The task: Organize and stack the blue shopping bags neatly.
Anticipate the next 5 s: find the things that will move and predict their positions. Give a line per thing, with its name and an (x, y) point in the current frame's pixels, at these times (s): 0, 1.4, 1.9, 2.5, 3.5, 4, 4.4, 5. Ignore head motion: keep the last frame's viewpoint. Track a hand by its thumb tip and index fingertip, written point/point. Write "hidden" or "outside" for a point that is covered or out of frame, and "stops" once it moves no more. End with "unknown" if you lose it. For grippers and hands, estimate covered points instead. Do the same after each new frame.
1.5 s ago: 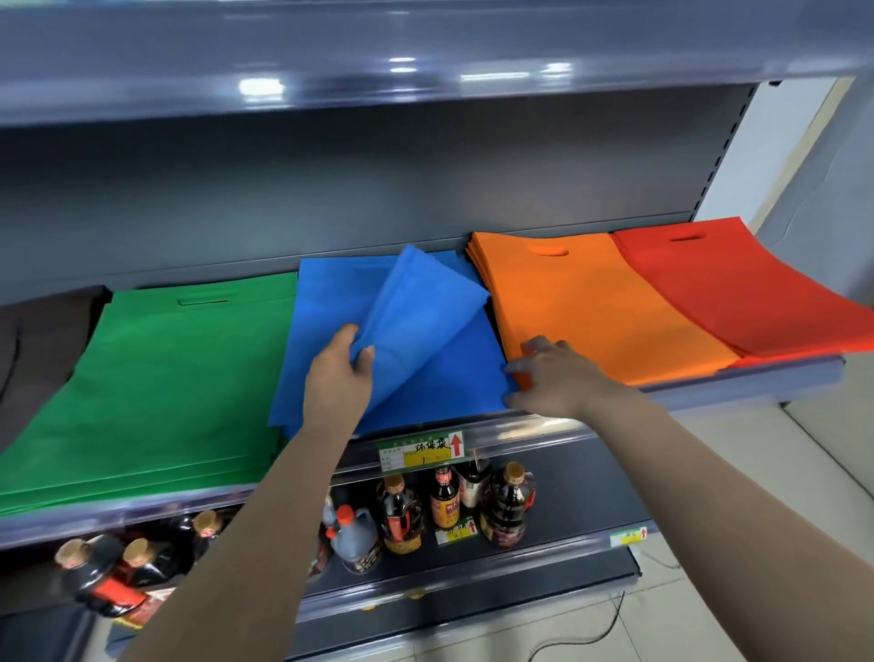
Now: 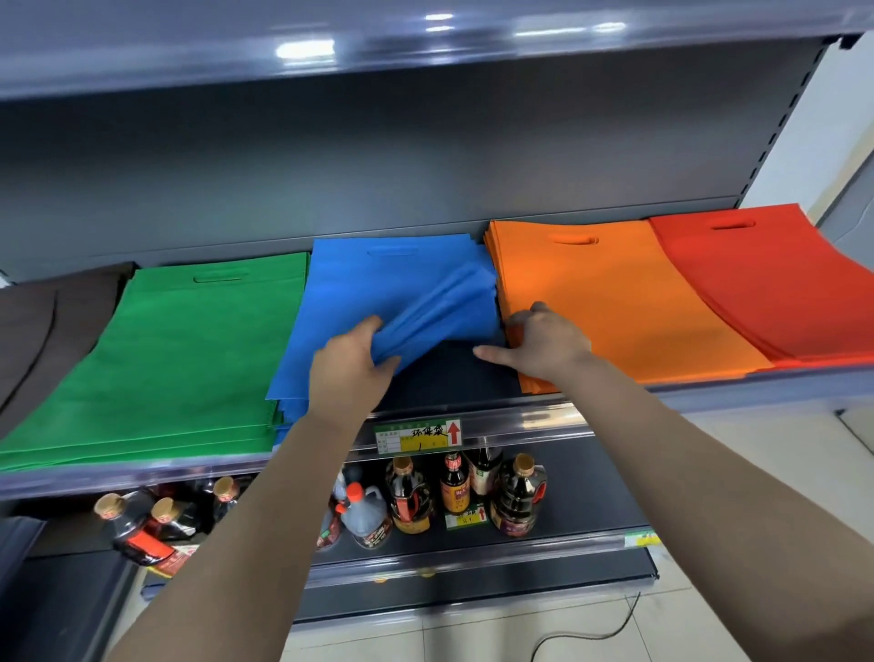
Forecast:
stack of blue shopping bags: (389, 311) (473, 308) (418, 301) (394, 239) (407, 220) (402, 221) (412, 242) (406, 214)
left hand: (395, 344)/(377, 312) (360, 315)/(320, 312) (329, 315)/(315, 276) (316, 274)/(284, 236) (319, 202)/(297, 170) (313, 192)/(302, 173) (308, 197)/(277, 176) (310, 215)/(284, 183)
right hand: (472, 347)/(504, 319) (556, 320)/(541, 314) (506, 314)/(484, 274) (459, 274)/(464, 232) (471, 210)/(491, 162) (470, 208)/(487, 165) (483, 209)/(524, 141) (480, 218)/(510, 169)

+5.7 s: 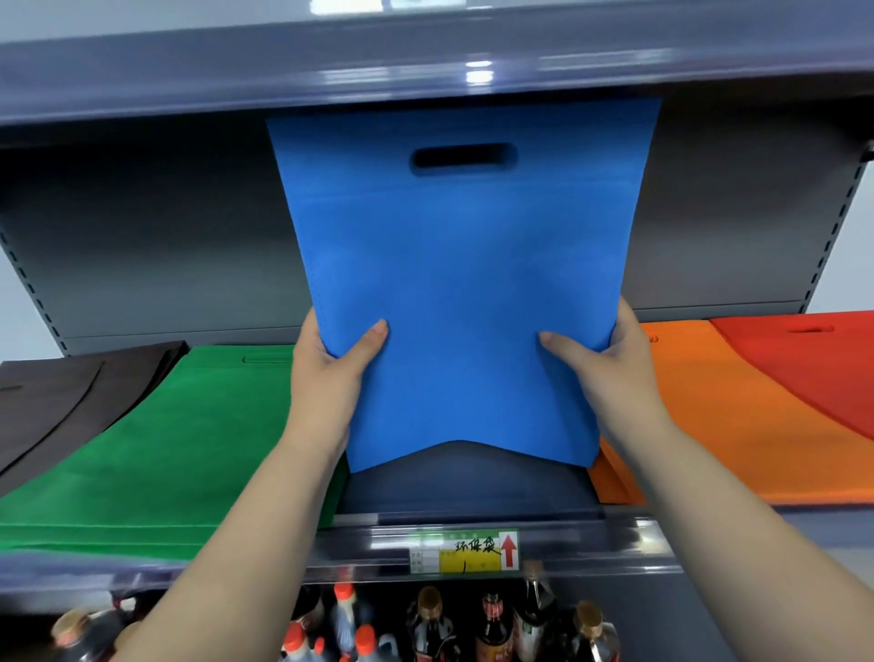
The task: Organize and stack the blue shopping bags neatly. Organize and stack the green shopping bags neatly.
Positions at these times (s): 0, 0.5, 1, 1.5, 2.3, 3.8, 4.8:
stack of blue shopping bags: (467, 284) (461, 296) (454, 405) stops
stack of green shopping bags: (184, 444) (184, 444) (184, 444) (184, 444) (184, 444) (238, 416) (234, 406)
left hand: (384, 323)/(369, 295) (383, 334)/(370, 308) (392, 398)/(385, 392) (392, 405)/(376, 401) (370, 409)/(362, 381) (129, 488)/(157, 458) outside
right hand: (540, 332)/(564, 288) (535, 340)/(553, 304) (520, 402)/(535, 373) (526, 395)/(546, 359) (531, 405)/(550, 375) (167, 495)/(198, 479) (208, 441)/(274, 415)

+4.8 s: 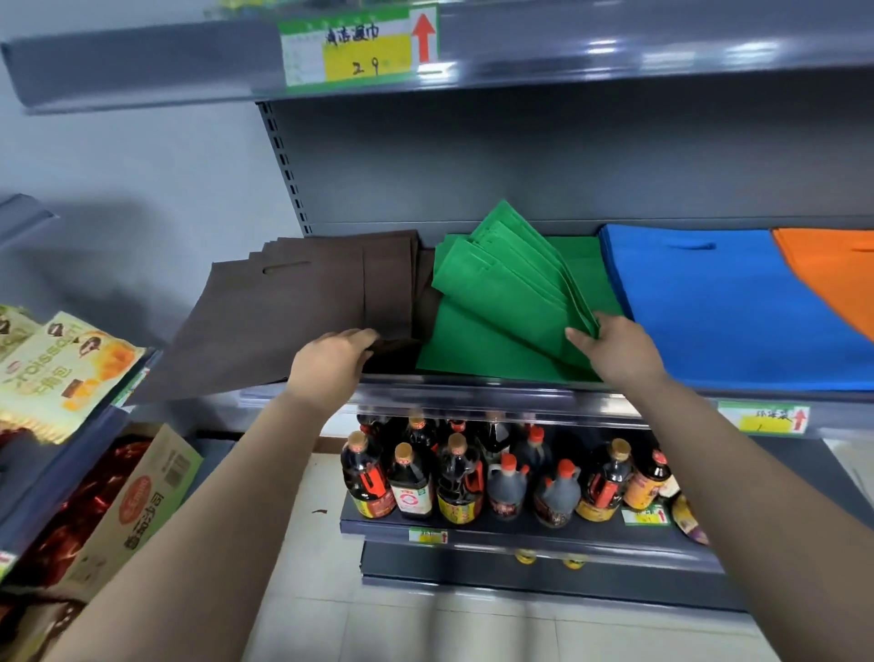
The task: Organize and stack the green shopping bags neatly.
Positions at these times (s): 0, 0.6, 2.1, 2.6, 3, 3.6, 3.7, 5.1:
stack of green shopping bags: (512, 293) (515, 298) (533, 256) (566, 217) (492, 315) (492, 308) (490, 301) (542, 253)
left hand: (362, 350)/(371, 342) (454, 368)/(463, 331) (435, 354)/(430, 327) (441, 334)/(438, 330) (394, 267)/(422, 315) (402, 334)/(409, 294) (399, 330)/(405, 287) (467, 271)/(445, 225)
right hand: (565, 325)/(591, 306) (561, 327)/(589, 306) (567, 320)/(598, 342) (596, 276)/(625, 303) (533, 377)/(529, 332) (593, 318)/(615, 324) (585, 321)/(589, 337) (604, 305)/(629, 254)

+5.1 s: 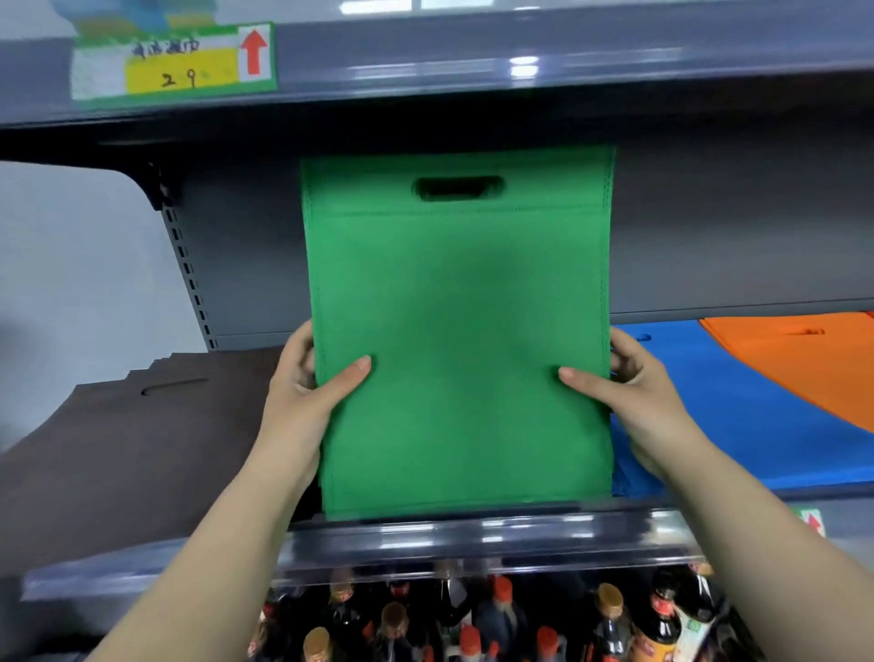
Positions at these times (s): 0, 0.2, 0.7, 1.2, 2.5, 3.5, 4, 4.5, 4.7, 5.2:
stack of green shopping bags: (462, 334) (470, 323) (473, 288) (471, 313) (460, 302) (467, 392) (461, 406) stops
left hand: (372, 360)/(344, 308) (387, 345)/(365, 317) (382, 314)/(351, 277) (387, 310)/(368, 272) (380, 342)/(353, 304) (376, 390)/(384, 383) (375, 419)/(376, 419) (381, 396)/(375, 371) (323, 389)/(319, 361) (65, 460)/(53, 439)
right hand: (544, 391)/(560, 331) (546, 356)/(566, 312) (544, 319)/(590, 283) (534, 329)/(561, 284) (526, 356)/(564, 315) (532, 401)/(542, 381) (527, 414)/(554, 390) (490, 404)/(505, 387) (401, 386)/(408, 365) (204, 446)/(250, 415)

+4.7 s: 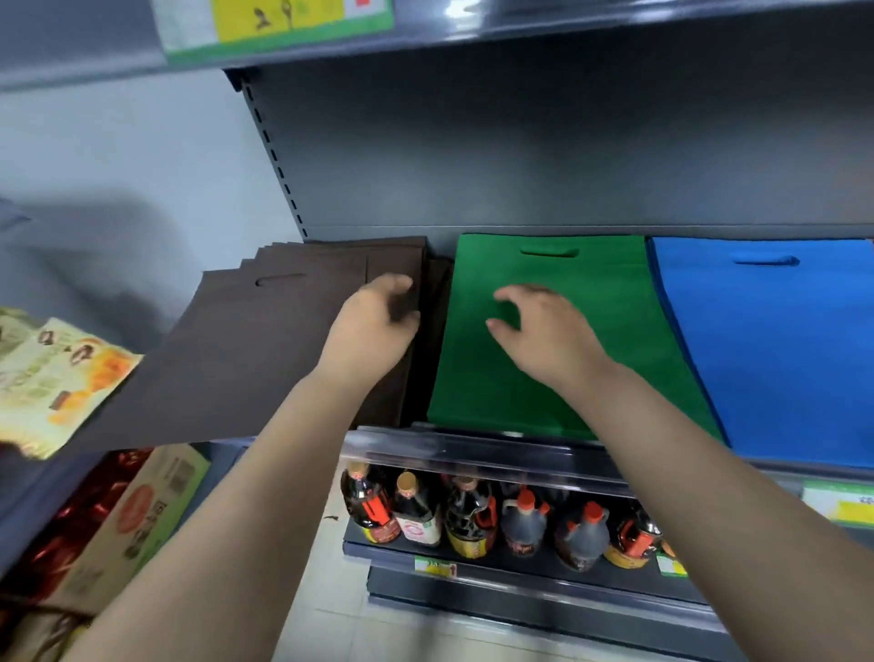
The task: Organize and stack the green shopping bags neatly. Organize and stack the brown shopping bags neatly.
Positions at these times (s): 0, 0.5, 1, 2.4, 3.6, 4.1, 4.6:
stack of brown shopping bags: (266, 341) (266, 341) (282, 346) (271, 335) (247, 268) (245, 262) (245, 270)
left hand: (411, 313)/(406, 281) (206, 348)/(193, 328) (208, 344)/(216, 336) (206, 352)/(211, 322) (203, 292)/(168, 271) (205, 298)/(169, 256) (202, 284)/(182, 238)
right hand: (487, 317)/(494, 290) (310, 352)/(344, 322) (341, 342)/(388, 312) (361, 339)/(416, 329) (360, 316)/(369, 281) (349, 312)/(359, 276) (342, 323)/(359, 260)

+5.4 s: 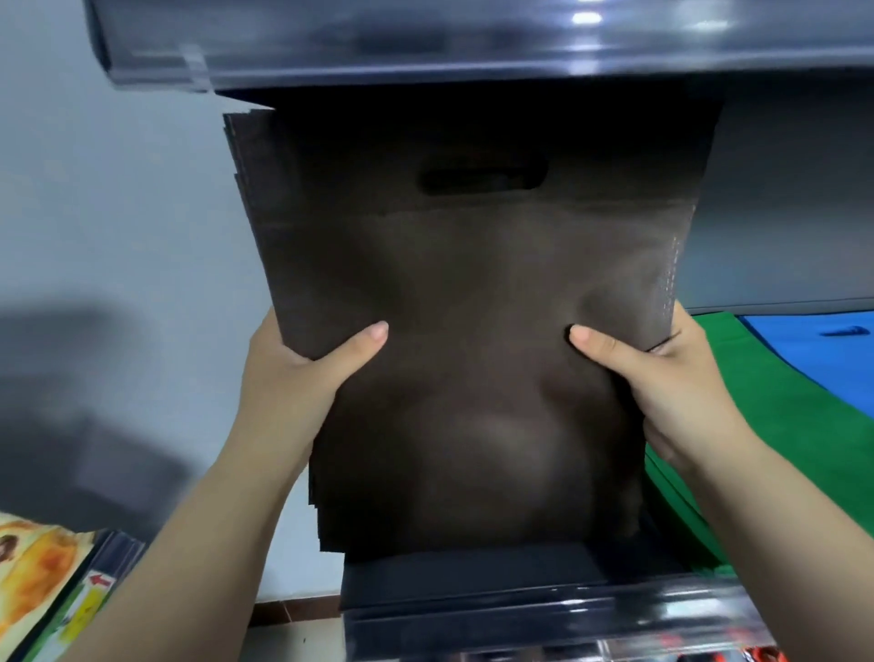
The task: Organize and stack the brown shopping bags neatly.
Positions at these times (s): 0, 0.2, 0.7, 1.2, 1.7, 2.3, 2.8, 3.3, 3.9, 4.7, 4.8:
stack of brown shopping bags: (475, 328) (471, 372) (485, 345) (519, 374) (540, 401) (466, 329) (466, 307) (381, 381) hidden hidden hidden
left hand: (396, 330)/(343, 278) (400, 358)/(365, 313) (371, 341)/(362, 301) (411, 406)/(383, 343) (419, 439)/(360, 407) (380, 317)/(356, 288) (358, 301)/(341, 282) (274, 377)/(268, 344) unknown
right hand: (575, 340)/(582, 292) (563, 374)/(568, 328) (610, 348)/(604, 292) (650, 389)/(628, 326) (642, 442)/(663, 384) (549, 319)/(562, 282) (560, 310)/(571, 273) (469, 352)/(470, 331) outside unknown

